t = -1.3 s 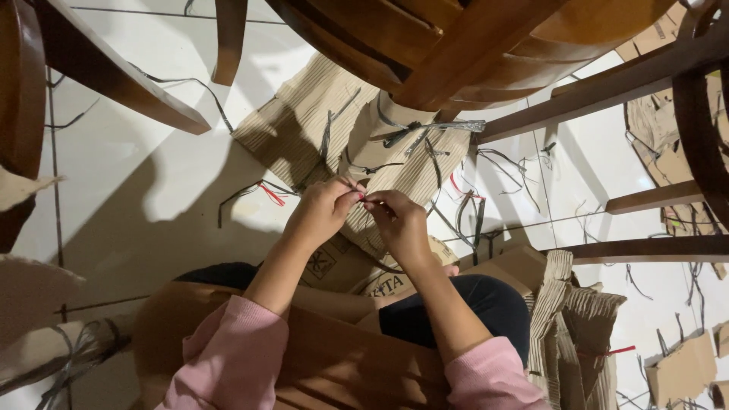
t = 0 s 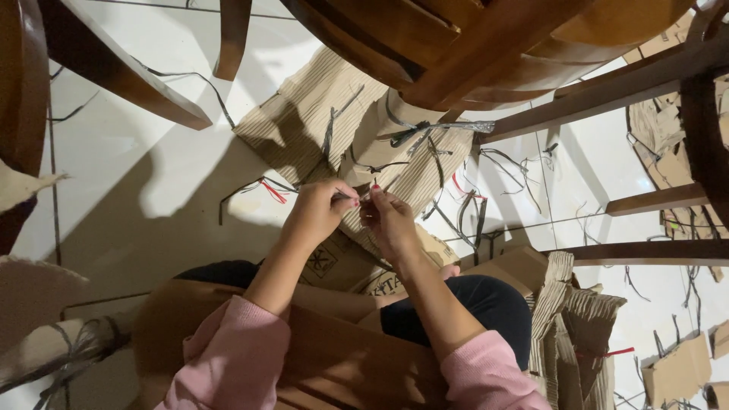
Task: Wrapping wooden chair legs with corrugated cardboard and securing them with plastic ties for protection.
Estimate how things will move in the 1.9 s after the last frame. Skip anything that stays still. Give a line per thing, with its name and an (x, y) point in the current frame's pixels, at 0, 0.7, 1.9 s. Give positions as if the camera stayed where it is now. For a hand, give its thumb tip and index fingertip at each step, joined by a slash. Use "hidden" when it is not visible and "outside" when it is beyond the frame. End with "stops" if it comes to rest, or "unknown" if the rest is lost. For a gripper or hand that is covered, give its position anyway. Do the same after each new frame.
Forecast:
thin gray plastic tie: (362, 196) (338, 191) (358, 186)
left hand: (355, 206)/(354, 199) (313, 159)/(325, 175) (358, 199)/(353, 191)
right hand: (374, 186)/(366, 199) (347, 215)/(340, 209) (375, 189)/(367, 189)

